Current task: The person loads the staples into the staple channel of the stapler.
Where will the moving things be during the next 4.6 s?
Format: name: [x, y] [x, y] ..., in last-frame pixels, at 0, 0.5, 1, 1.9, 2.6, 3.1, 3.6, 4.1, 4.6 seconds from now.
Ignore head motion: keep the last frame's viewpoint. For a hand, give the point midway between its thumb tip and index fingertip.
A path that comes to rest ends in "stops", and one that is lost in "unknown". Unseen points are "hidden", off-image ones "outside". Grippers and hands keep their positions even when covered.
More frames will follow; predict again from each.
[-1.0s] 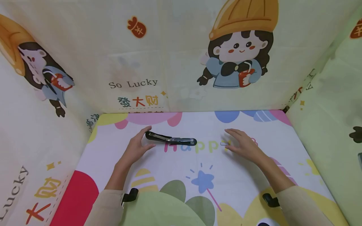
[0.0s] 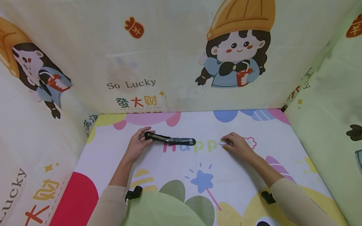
silver strip of staples: [223, 144] [222, 143] [214, 140] [184, 138] [178, 139] [178, 140] stops
right hand: [223, 144] [223, 145] [215, 143] [185, 139] [177, 141] stops

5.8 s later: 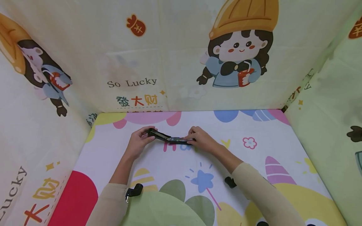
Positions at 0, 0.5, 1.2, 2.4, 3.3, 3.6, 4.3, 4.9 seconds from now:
black stapler: [171, 139] [171, 139] [173, 139] [182, 138] [187, 139] stops
left hand: [153, 133] [154, 133] [159, 131] [184, 134] [189, 138] stops
right hand: [185, 142] [187, 142] [193, 143] stops

